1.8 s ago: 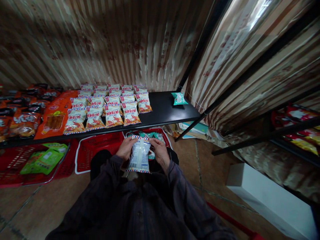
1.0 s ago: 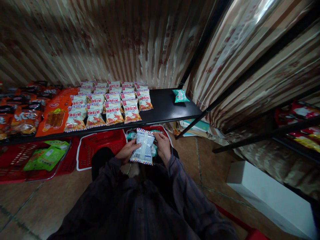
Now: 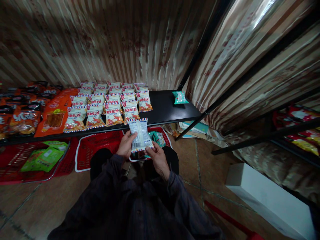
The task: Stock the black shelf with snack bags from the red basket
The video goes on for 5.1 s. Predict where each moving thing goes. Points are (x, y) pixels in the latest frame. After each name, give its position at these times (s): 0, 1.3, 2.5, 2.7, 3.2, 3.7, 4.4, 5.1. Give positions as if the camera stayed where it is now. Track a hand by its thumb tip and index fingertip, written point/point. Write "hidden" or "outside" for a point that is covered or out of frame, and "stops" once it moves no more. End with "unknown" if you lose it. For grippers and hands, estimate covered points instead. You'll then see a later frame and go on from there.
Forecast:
white shrimp snack bag with striped edges: (141, 135) (139, 135) (153, 134) (153, 133) (154, 134) (157, 133) (154, 135) (154, 129)
left hand: (138, 133)/(137, 130) (139, 135)/(137, 130) (143, 139)/(142, 139) (147, 142)/(145, 141) (148, 145)/(145, 141) (151, 141)/(149, 141) (151, 125)/(149, 126) (155, 124)/(151, 124)
right hand: (146, 147)/(147, 142) (151, 146)/(148, 136) (158, 140)/(156, 138) (158, 140)/(156, 139) (158, 141)/(157, 140) (160, 141)/(160, 139) (159, 142)/(157, 139) (161, 137)/(161, 130)

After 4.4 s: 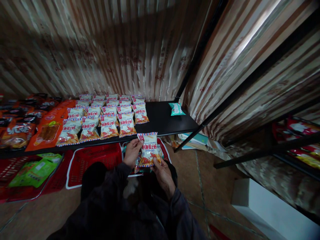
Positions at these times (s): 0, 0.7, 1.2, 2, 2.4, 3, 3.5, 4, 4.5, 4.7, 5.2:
white shrimp snack bag with striped edges: (149, 150) (149, 143) (149, 135) (147, 118) (145, 119) stops
left hand: (145, 140)/(144, 140) (148, 139)/(146, 137) (146, 132)/(143, 131) (146, 132)/(142, 124) (144, 134)/(141, 124) (144, 135)/(141, 125) (145, 136)/(142, 126) (146, 136)/(143, 126) (146, 136)/(143, 126) (146, 136)/(143, 126) (147, 133)/(143, 122)
right hand: (154, 157)/(152, 154) (156, 152)/(156, 144) (155, 138)/(154, 134) (152, 122)/(153, 119) (150, 122)/(151, 119) (149, 123)/(151, 119) (148, 124)/(150, 119) (148, 124)/(150, 118) stops

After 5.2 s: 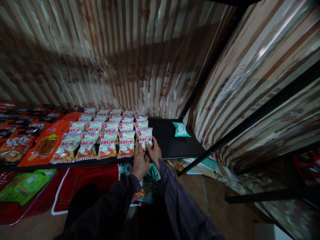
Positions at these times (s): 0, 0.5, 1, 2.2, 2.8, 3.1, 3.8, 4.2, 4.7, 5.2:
left hand: (146, 157)/(143, 143) (146, 149)/(140, 137) (146, 146)/(138, 135) (145, 148)/(139, 136) (145, 155)/(147, 142) (146, 151)/(147, 139) (144, 150)/(147, 137) (144, 150)/(146, 138) (143, 156)/(146, 143) (133, 165)/(130, 151)
right hand: (147, 143)/(152, 137) (148, 138)/(153, 133) (149, 137)/(152, 132) stops

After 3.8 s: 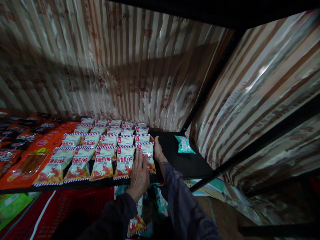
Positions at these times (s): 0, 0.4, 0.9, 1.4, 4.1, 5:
white shrimp snack bag with striped edges: (146, 155) (145, 156) (142, 161) stops
white shrimp snack bag with striped edges: (137, 223) (137, 223) (137, 223) hidden (128, 230) outside
left hand: (144, 170)/(148, 154) (144, 169)/(147, 155) (142, 177)/(146, 161) (131, 190)/(128, 172) (124, 207)/(124, 209) (115, 220)/(115, 226)
right hand: (158, 135)/(147, 136) (158, 136)/(148, 136) (166, 151)/(160, 147) (129, 174)/(128, 164) outside/(132, 239) (133, 212)/(133, 212)

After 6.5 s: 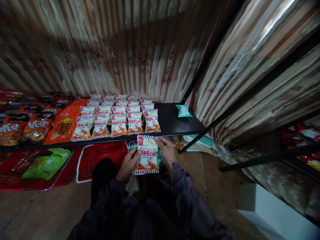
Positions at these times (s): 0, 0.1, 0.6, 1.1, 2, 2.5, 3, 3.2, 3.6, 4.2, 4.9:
white shrimp snack bag with striped edges: (147, 155) (149, 154) (151, 140) (147, 138) (133, 147) (140, 143) (139, 149) (139, 148) (139, 147) (139, 152) (141, 162)
left hand: (142, 151)/(144, 149) (144, 152)/(146, 149) (144, 154)/(146, 150) (140, 152)/(141, 149) (128, 131)/(128, 123) (127, 132)/(128, 130) (125, 132)/(126, 132) (125, 133)/(127, 132) (124, 132)/(127, 130) (135, 139)/(133, 137) (136, 145)/(138, 140)
right hand: (156, 138)/(153, 139) (158, 136)/(155, 138) (158, 124)/(157, 127) (158, 123)/(156, 124) (147, 154)/(143, 150) (158, 152)/(158, 151) (157, 166)/(151, 164) (156, 168)/(149, 166) (151, 170)/(144, 168) (134, 179)/(129, 176) (152, 143)/(150, 145)

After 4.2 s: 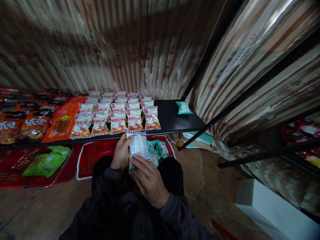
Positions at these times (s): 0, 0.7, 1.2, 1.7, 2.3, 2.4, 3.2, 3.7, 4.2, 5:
white shrimp snack bag with striped edges: (138, 149) (141, 159) (142, 151) (139, 146) (137, 144) (137, 144) (145, 143) (147, 148) (152, 143) (151, 150)
left hand: (135, 136)/(132, 134) (136, 142)/(137, 137) (142, 153)/(142, 144) (139, 149)/(137, 140) (138, 146)/(136, 139) (139, 146)/(136, 139) (135, 144)/(138, 138) (136, 148)/(136, 143) (143, 153)/(142, 150) (150, 158)/(147, 153)
right hand: (134, 176)/(129, 174) (152, 140)/(150, 142) (153, 135)/(151, 137) (147, 145)/(147, 139) (147, 147)/(146, 138) (147, 148)/(145, 139) (146, 156)/(150, 137) (150, 155)/(150, 142) (156, 148)/(154, 142) (158, 153)/(155, 147)

